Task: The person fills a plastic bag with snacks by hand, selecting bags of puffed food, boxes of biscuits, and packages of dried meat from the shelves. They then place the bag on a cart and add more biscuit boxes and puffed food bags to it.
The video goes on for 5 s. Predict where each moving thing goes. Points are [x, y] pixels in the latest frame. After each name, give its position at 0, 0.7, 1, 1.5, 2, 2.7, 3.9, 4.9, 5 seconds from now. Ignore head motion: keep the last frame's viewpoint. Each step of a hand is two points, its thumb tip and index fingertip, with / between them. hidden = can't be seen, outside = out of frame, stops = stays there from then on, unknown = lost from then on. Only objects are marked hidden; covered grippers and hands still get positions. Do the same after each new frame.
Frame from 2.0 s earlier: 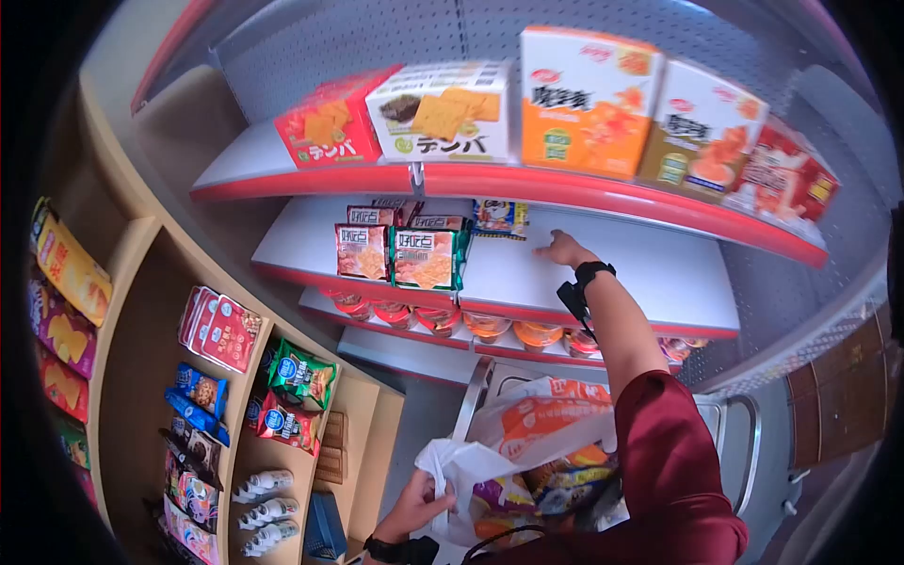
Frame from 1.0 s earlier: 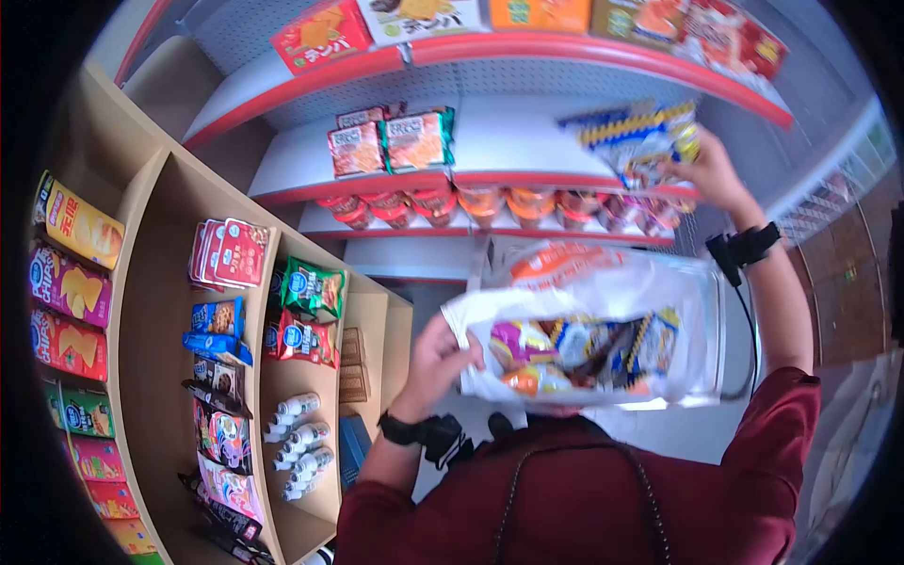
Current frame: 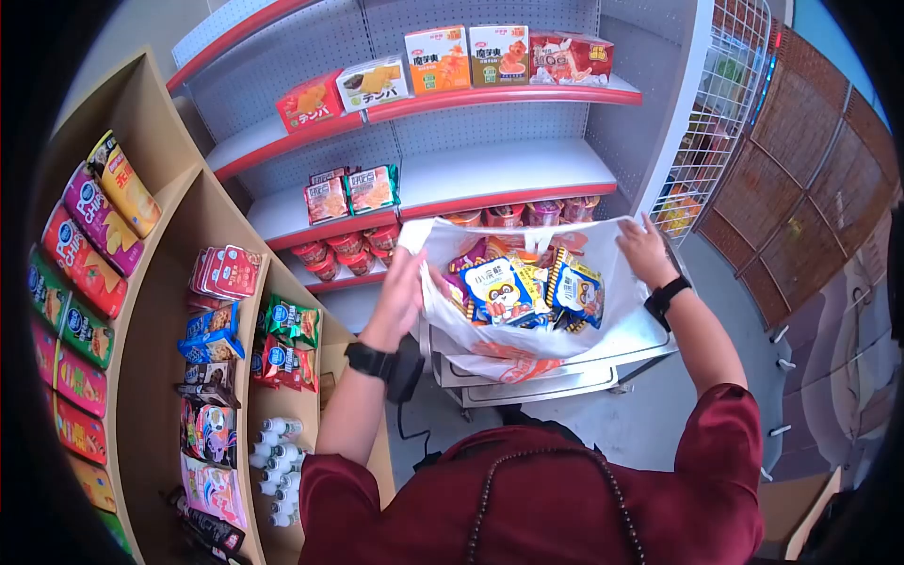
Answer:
white plastic shopping bag: [523, 294] [516, 298] [511, 300] [504, 309] [500, 308] [508, 304] [530, 296] [508, 295] [514, 295]
pink candy bags: [213, 493] [213, 493] [213, 493] [213, 493] [202, 480] [179, 477] [550, 293] [547, 286] [547, 286]
left hand: [421, 249]/[426, 239] [392, 323]/[395, 309] [347, 395]/[352, 390] [233, 474]/[219, 476] [202, 489]/[197, 510] [187, 485]/[168, 493] [545, 284]/[546, 273] [433, 286]/[390, 250] [437, 296]/[432, 281]
right hand: [628, 248]/[626, 244] [621, 273]/[616, 260] [614, 273]/[610, 260] [602, 251]/[599, 241] [583, 239]/[579, 230] [614, 243]/[611, 232] [644, 273]/[643, 271] [620, 245]/[617, 240] [618, 247]/[616, 239]

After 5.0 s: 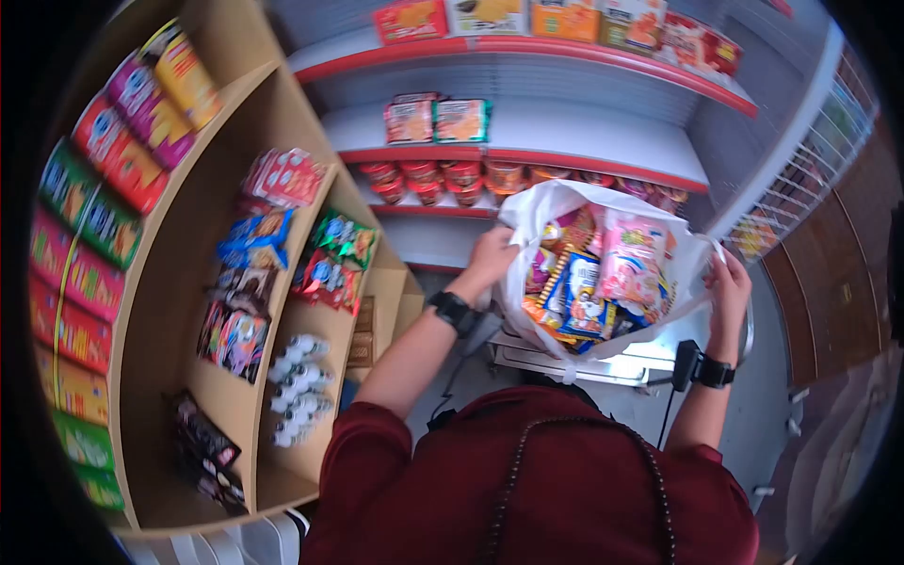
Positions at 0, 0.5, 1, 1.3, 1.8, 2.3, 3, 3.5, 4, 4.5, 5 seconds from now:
white plastic shopping bag: [600, 271] [590, 270] [591, 266] [595, 267] [584, 268] [606, 278] [611, 265] [605, 270] [585, 280] stops
black and red cartoon candy bags: [233, 339] [233, 339] [230, 336] [234, 331] [213, 360] [386, 230] [658, 264] [660, 272] stops
left hand: [519, 250]/[515, 232] [311, 302]/[289, 294] [226, 346]/[204, 366] [227, 347]/[209, 358] [222, 372]/[189, 378] [380, 284]/[326, 241] [655, 247]/[648, 219] [640, 257]/[635, 243] [270, 287]/[253, 283] [243, 285]/[239, 291] [242, 277]/[240, 279]
right hand: [716, 256]/[714, 247] [725, 251]/[723, 241] [720, 244]/[719, 234] [722, 245]/[721, 235] [725, 251]/[723, 243] [721, 252]/[718, 246] [720, 283]/[717, 273] [720, 260]/[715, 255] [712, 246]/[707, 241] stops

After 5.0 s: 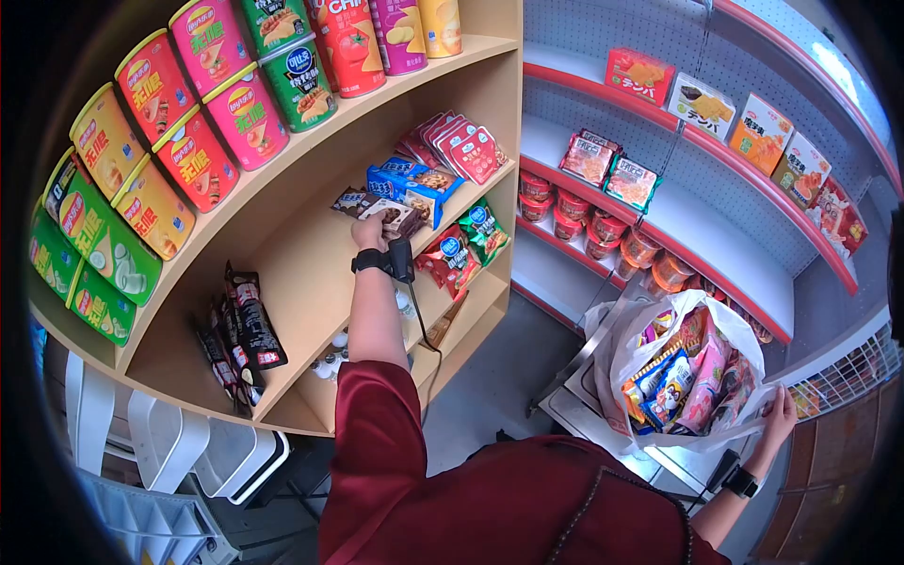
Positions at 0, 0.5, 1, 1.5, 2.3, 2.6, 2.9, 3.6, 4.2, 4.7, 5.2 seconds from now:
white plastic shopping bag: [681, 370] [682, 368] [699, 377] [698, 373] [695, 347] [683, 357] [684, 356] [685, 356] [685, 355] [694, 354] [698, 359]
brown cookie packs: [379, 213] [372, 222] [599, 265] [686, 352] [655, 342] stops
left hand: [386, 211]/[382, 211] [386, 226]/[370, 221] [585, 302]/[575, 252] [686, 348]/[686, 350] [625, 309]/[620, 305] [613, 264]/[608, 258] [426, 181]/[395, 185] [417, 186]/[397, 182] [429, 165]/[408, 164] [420, 173]/[422, 182] [427, 170]/[429, 174]
right hand: [780, 390]/[779, 385] [783, 395]/[780, 392] [781, 394]/[779, 390] [781, 418]/[780, 412] [800, 387]/[799, 385] [801, 379]/[799, 375] [798, 371]/[795, 368] [796, 370]/[795, 367] [796, 371]/[795, 367] [796, 366]/[794, 363] [797, 376]/[794, 373]

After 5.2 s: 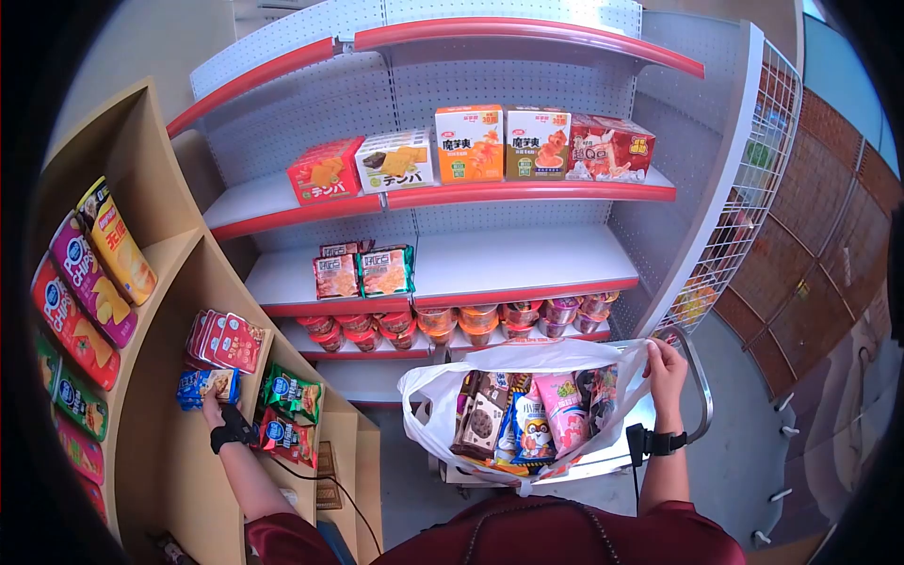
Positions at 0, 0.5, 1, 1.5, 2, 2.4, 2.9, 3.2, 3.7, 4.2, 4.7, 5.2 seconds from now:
white plastic shopping bag: [525, 412] [531, 414] [523, 413] [518, 411] [517, 415] [521, 416] [527, 418] [532, 424] [532, 418] [538, 411] [545, 407] [545, 407]
blue cookie packs: [208, 388] [211, 414] [211, 420] [213, 427] [216, 419] [218, 434] [229, 441] [284, 429] [513, 430] [501, 390] stops
left hand: [211, 382]/[216, 381] [210, 421]/[214, 420] [215, 425]/[222, 427] [216, 440]/[217, 438] [222, 425]/[223, 426] [220, 443]/[228, 444] [233, 455]/[236, 448] [291, 469]/[282, 449] [497, 443]/[505, 434] [486, 406]/[468, 371] [422, 365]/[434, 351] [446, 330]/[446, 329]
right hand: [650, 346]/[647, 341] [653, 347]/[647, 344] [647, 350]/[643, 344] [654, 362]/[649, 354] [654, 369]/[651, 360] unknown

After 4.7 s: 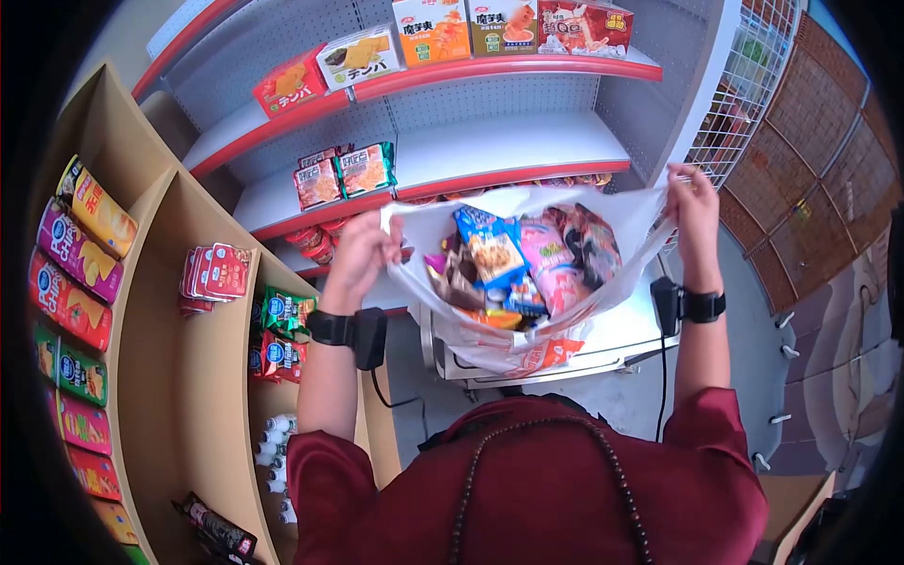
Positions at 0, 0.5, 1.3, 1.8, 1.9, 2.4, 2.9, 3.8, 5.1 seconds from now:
red nut snack pouches: [220, 271] [220, 271] [220, 271] [220, 271] [220, 271] [220, 271] [217, 271] [220, 270] [211, 324]
left hand: [388, 240]/[400, 223] [409, 197]/[413, 199] [413, 196]/[416, 192] [431, 242]/[420, 219] [415, 253]/[409, 227] [272, 292]/[269, 286] [227, 275]/[211, 288] [221, 284]/[210, 290] [217, 347]/[210, 338]
right hand: [671, 174]/[668, 166] [653, 176]/[645, 161] [675, 171]/[670, 165] [642, 205]/[635, 201] [649, 212]/[642, 207] [662, 217]/[661, 209] [660, 208]/[659, 202] [651, 203]/[650, 199] [660, 235]/[662, 216]

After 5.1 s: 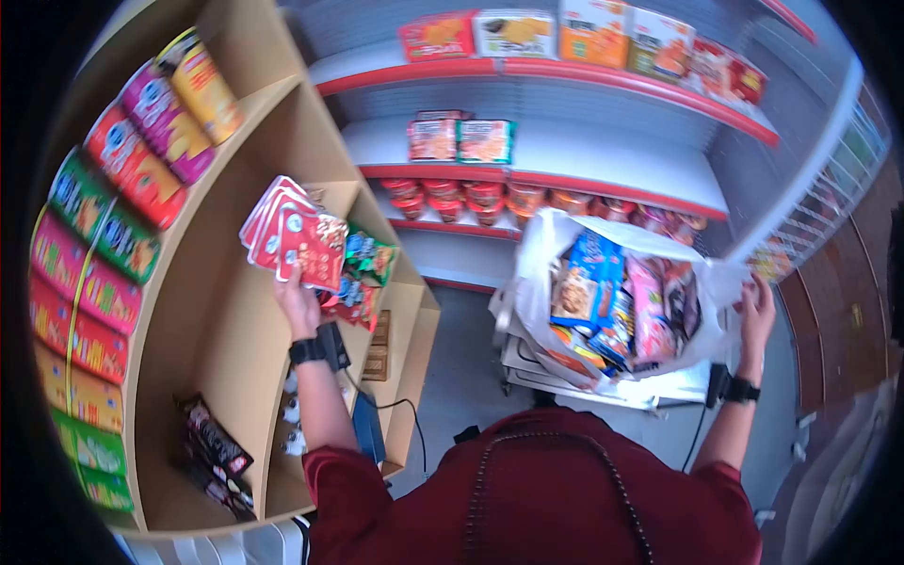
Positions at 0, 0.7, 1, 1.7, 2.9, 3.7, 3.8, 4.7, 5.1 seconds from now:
white plastic shopping bag: [619, 299] [641, 316] [655, 314] [631, 290] [638, 302] [626, 294] [624, 296] [641, 294] [660, 296]
red nut snack pouches: [298, 237] [637, 341] [654, 291] [656, 299] stops
red nut snack pouches: [278, 204] [278, 204] [278, 204] [278, 204] [295, 198] [291, 196] [289, 199] [497, 199] [641, 316]
left hand: [296, 262]/[290, 250] [619, 338]/[628, 320] [639, 289]/[641, 278] [530, 304]/[523, 286] [285, 203]/[273, 208] [279, 199]/[274, 202] [276, 201]/[272, 204] [455, 217]/[448, 196] [623, 306]/[620, 300]
right hand: [746, 290]/[752, 273] [752, 309]/[763, 275] [751, 306]/[757, 267] [745, 287]/[752, 258] [749, 285]/[760, 259] [733, 281]/[745, 256] [734, 283]/[746, 257] [749, 292]/[754, 261] [754, 307]/[760, 274]

